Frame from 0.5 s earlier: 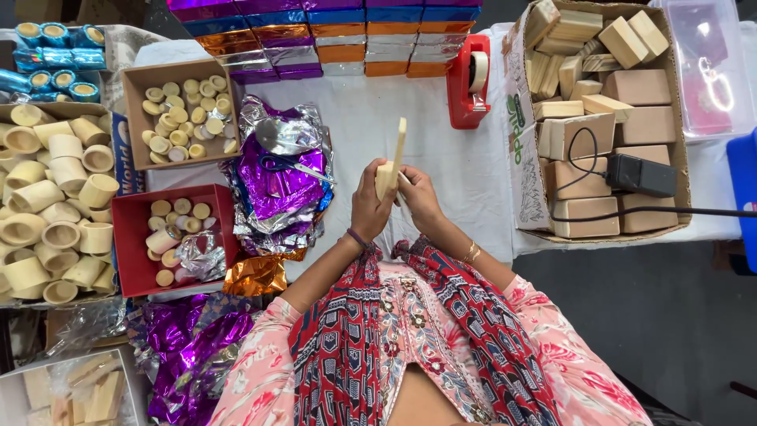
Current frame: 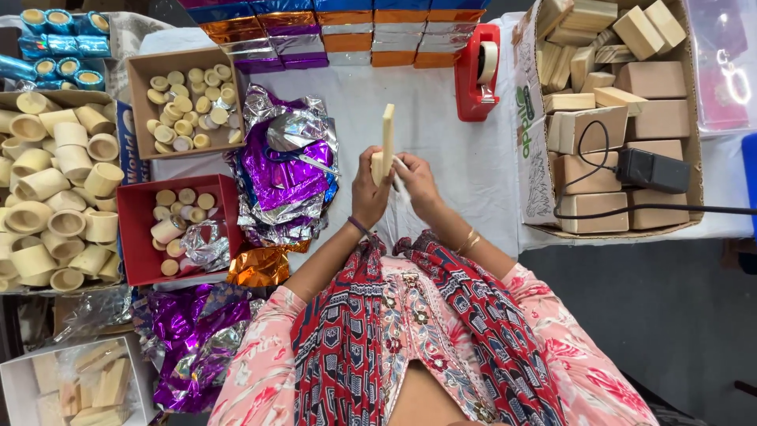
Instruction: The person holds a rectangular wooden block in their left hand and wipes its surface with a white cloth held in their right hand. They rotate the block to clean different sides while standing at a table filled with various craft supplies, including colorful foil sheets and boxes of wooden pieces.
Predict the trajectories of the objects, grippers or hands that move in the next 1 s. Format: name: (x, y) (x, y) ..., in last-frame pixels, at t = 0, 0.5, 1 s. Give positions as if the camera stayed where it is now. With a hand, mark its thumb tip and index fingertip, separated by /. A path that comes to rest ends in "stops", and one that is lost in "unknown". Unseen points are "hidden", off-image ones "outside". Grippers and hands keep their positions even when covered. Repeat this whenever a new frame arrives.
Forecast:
wooden block with swivel lid: (384, 151) (365, 148) (349, 170)
white cloth: (400, 187) (392, 202) (450, 162)
left hand: (392, 166)/(377, 148) (381, 158)/(364, 150) (355, 159)/(351, 150)
right hand: (391, 166)/(387, 164) (379, 188)/(375, 186) (402, 181)/(412, 143)

